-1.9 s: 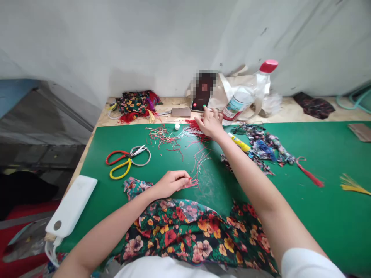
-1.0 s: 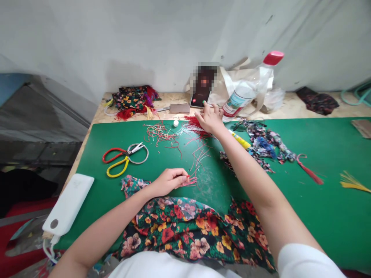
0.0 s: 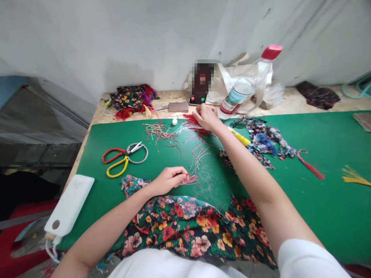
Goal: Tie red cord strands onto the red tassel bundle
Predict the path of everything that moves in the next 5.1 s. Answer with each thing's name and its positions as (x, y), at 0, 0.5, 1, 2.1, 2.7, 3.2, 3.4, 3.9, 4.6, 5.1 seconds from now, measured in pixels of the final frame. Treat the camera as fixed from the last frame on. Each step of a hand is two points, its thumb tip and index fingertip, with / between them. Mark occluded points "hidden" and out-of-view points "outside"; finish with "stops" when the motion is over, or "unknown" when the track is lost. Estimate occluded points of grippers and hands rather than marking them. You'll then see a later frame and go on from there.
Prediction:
red and white cord bundle: (189, 179) (189, 180) (187, 179) (185, 179) (181, 175) (181, 184) (181, 185) (182, 185) (179, 183) (178, 183)
thin red and white cord strand: hidden hidden hidden hidden hidden hidden (196, 172) (195, 176) (182, 173) (181, 174)
left hand: (188, 175)/(187, 181) (189, 175)/(187, 181) (187, 171)/(186, 177) (189, 175)/(187, 181) (177, 165)/(177, 170) (178, 163)/(176, 167) (179, 164)/(177, 168) (182, 165)/(179, 169) (177, 162)/(179, 164) (177, 161)/(179, 164)
right hand: (193, 111)/(196, 112) (194, 110)/(197, 110) (197, 130)/(197, 129) (186, 175)/(187, 175) (183, 181)/(183, 185) (188, 176)/(193, 177) (201, 162)/(203, 162) (199, 161)/(198, 163) (187, 177)/(188, 182) (186, 187)/(188, 192)

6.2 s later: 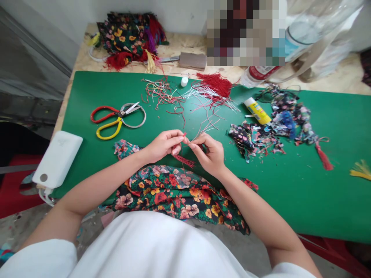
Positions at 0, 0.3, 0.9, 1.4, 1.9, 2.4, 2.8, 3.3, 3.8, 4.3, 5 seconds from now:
red and white cord bundle: (181, 158) (182, 159) (183, 159) (183, 159) (183, 159) (183, 159) (183, 159) (182, 158) (183, 159) (183, 143) (183, 148)
left hand: (188, 136)/(185, 143) (192, 141)/(186, 147) (193, 144)/(188, 150) (192, 144)/(189, 150) unknown
right hand: (190, 144)/(191, 147) (187, 145)/(187, 148) (189, 145)/(191, 148) (189, 142)/(192, 147) (189, 142)/(192, 146) (190, 142)/(192, 146) (189, 142)/(192, 145) (194, 143)/(191, 143) (181, 150)/(188, 153) (187, 150)/(187, 157) (181, 154)/(187, 158)

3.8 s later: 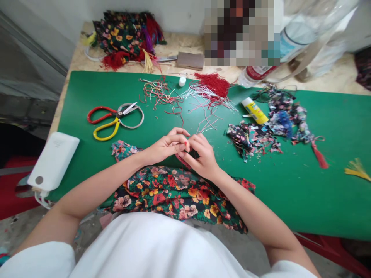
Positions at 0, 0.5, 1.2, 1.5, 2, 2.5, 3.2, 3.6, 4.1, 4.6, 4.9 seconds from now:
red and white cord bundle: (181, 159) (181, 144) (182, 149) (183, 152) (186, 156) (186, 157) (184, 157) (184, 156) (183, 155) (187, 158) (187, 158)
thin red and white cord strand: hidden hidden hidden hidden (198, 145) (191, 141) (191, 137) (189, 140) (186, 144) hidden hidden
left hand: (187, 146)/(187, 152) (180, 133)/(178, 138) (186, 137)/(181, 142) (187, 138)/(183, 143) (187, 138)/(183, 143) (187, 139)/(184, 143) (187, 138)/(185, 143) (186, 135)/(184, 141) (186, 135)/(187, 140) (189, 150)/(188, 157) (189, 151)/(187, 157)
right hand: (179, 151)/(186, 154) (185, 150)/(185, 158) (179, 154)/(186, 158) (182, 158)/(192, 157) (202, 146)/(196, 143) (196, 139)/(197, 140) (201, 135)/(200, 138) (195, 141)/(194, 144) (188, 146)/(189, 149) (190, 144)/(186, 143) (189, 144)/(189, 147)

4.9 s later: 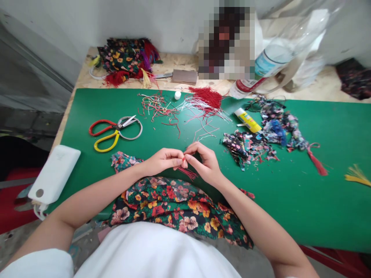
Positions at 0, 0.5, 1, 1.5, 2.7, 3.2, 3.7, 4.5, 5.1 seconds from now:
red and white cord bundle: (183, 168) (182, 168) (182, 168) (180, 167) (174, 158) (174, 166) (176, 168) stops
thin red and white cord strand: hidden hidden hidden hidden hidden hidden (192, 145) (190, 147) (185, 152)
left hand: (185, 161)/(183, 167) (183, 153)/(182, 160) (185, 154)/(182, 159) (186, 154)/(184, 160) (176, 144)/(177, 149) (180, 147)/(180, 152) stops
right hand: (185, 154)/(185, 157) (188, 151)/(189, 157) (185, 153)/(186, 157) (185, 152)/(186, 158) (177, 164)/(183, 168) (176, 171)/(183, 171) (198, 136)/(197, 130) (199, 141)/(197, 137) (189, 149)/(191, 150)

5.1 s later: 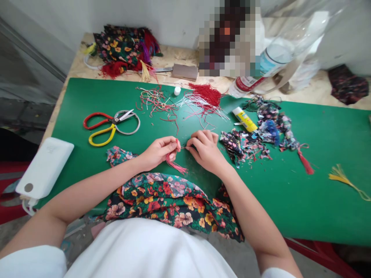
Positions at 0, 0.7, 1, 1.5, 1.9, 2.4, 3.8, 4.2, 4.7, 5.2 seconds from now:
left hand: (180, 143)/(178, 148) (180, 145)/(180, 150) (179, 145)/(181, 151) (181, 147)/(181, 152) (182, 152)/(182, 157) (182, 148)/(179, 153) (183, 150)/(181, 155) (183, 150)/(182, 155) (179, 141)/(176, 147) (175, 137)/(174, 142)
right hand: (187, 146)/(189, 147) (184, 148)/(186, 149) (184, 147)/(192, 148) (186, 151)/(185, 148) (183, 150)/(183, 152) (182, 151)/(181, 154) (184, 148)/(183, 152) (184, 148)/(183, 152) (175, 157)/(177, 159) (173, 164)/(179, 168)

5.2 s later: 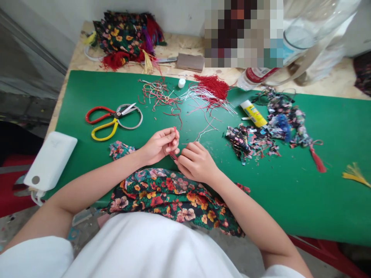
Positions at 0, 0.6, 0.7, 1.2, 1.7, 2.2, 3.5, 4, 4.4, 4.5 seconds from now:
left hand: (178, 132)/(177, 138) (183, 137)/(180, 142) (183, 137)/(180, 142) (183, 136)/(180, 141) (184, 140)/(184, 147) (184, 140)/(186, 145) (187, 144)/(184, 149) (187, 144)/(184, 149) (186, 141)/(183, 146) (186, 140)/(183, 145)
right hand: (176, 160)/(183, 164) (194, 144)/(192, 141) (194, 144)/(192, 143) (193, 139)/(194, 141) (189, 143)/(189, 146) (186, 145)/(187, 149) (186, 144)/(186, 147) (187, 143)/(187, 147) (184, 149)/(183, 146) (181, 150)/(182, 147)

